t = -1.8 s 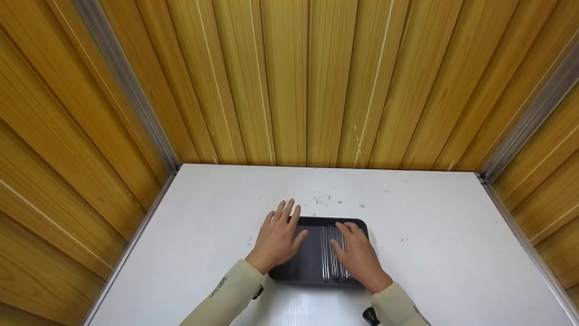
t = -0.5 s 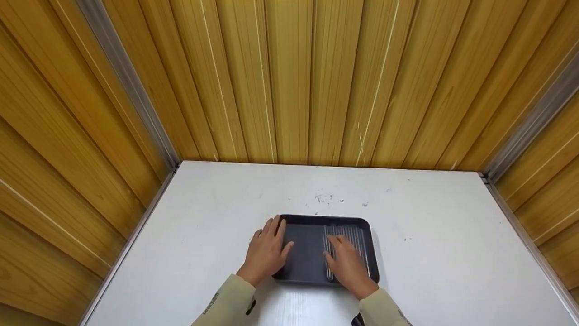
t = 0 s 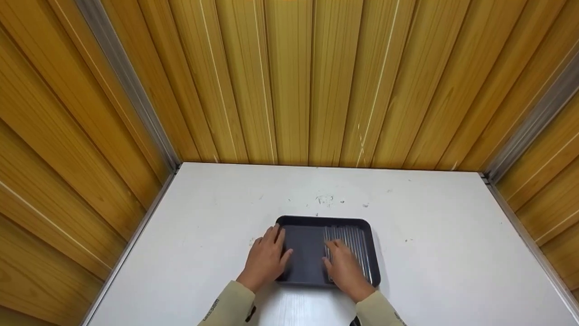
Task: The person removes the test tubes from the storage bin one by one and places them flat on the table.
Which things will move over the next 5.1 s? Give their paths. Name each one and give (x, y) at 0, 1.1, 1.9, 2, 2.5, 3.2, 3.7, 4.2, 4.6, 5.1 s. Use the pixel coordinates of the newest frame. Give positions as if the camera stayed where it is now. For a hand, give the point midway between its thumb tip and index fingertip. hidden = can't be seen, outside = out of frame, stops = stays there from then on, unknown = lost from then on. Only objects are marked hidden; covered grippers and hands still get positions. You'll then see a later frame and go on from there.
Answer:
clear glass test tubes: (327, 252) (322, 249) (320, 249) (320, 249) (322, 247) (336, 241) (350, 240) (355, 239) (359, 238) (366, 239)
right hand: (328, 253) (326, 258) (326, 255) (326, 255) (329, 254) (341, 247) (355, 244) (360, 243) (364, 241) (370, 244)

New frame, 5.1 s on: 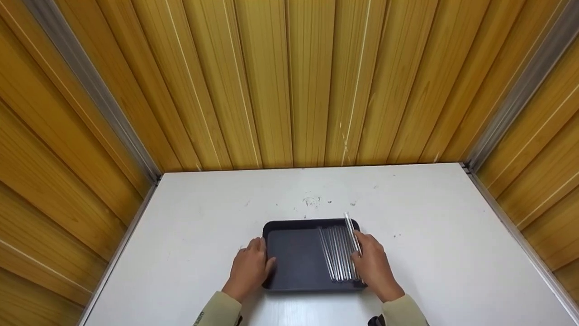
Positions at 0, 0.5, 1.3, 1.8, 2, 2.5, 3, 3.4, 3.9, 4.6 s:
clear glass test tubes: (355, 239) (362, 239) (369, 242) (371, 244) (371, 246) (371, 249) stops
right hand: (360, 243) (366, 243) (373, 245) (377, 248) (377, 249) (377, 252) (377, 253) (379, 250) (372, 244) (358, 245)

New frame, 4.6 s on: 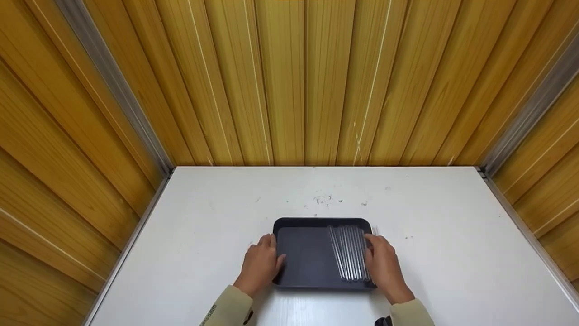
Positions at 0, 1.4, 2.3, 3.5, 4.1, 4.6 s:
right hand: (370, 245) (348, 254) (342, 258) (334, 263) (335, 259) (344, 257)

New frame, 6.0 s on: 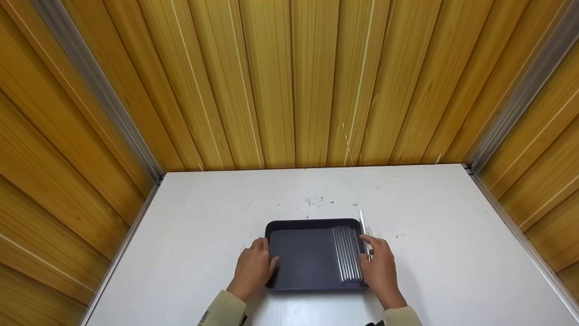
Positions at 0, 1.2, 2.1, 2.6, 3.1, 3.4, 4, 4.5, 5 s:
clear glass test tubes: (366, 239) (382, 249) stops
right hand: (367, 248) (388, 259) (391, 258) (387, 252) (377, 248) (366, 247) (350, 252) (344, 255) (339, 259)

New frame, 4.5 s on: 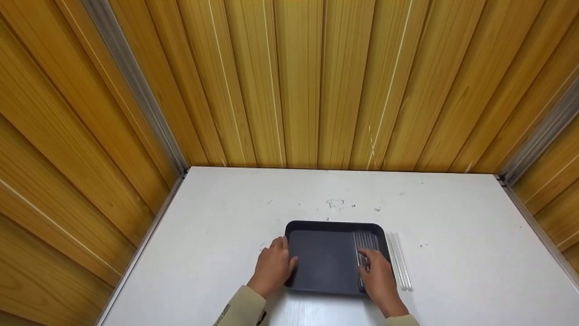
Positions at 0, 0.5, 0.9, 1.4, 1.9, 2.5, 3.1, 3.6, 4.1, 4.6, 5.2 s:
clear glass test tubes: (360, 259) (358, 259) (356, 258) (349, 258) (348, 255) (356, 253) (379, 253) (398, 252) (406, 257) (412, 260) (409, 261)
right hand: (364, 261) (359, 264) (356, 265) (352, 267) (351, 266) (358, 264) (381, 263) (399, 264) (409, 267) (415, 267) (415, 266)

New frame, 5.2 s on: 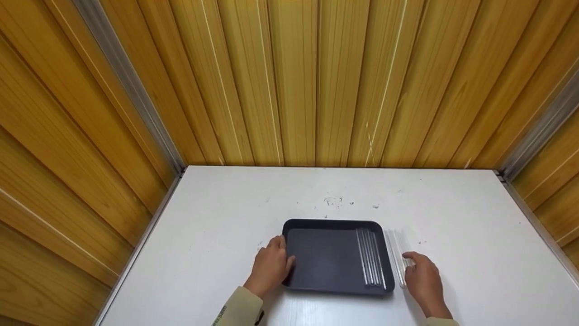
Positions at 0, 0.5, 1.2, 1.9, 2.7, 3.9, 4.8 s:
right hand: (413, 263) (413, 263) (412, 260) (399, 255) (386, 254) (370, 257) (365, 260)

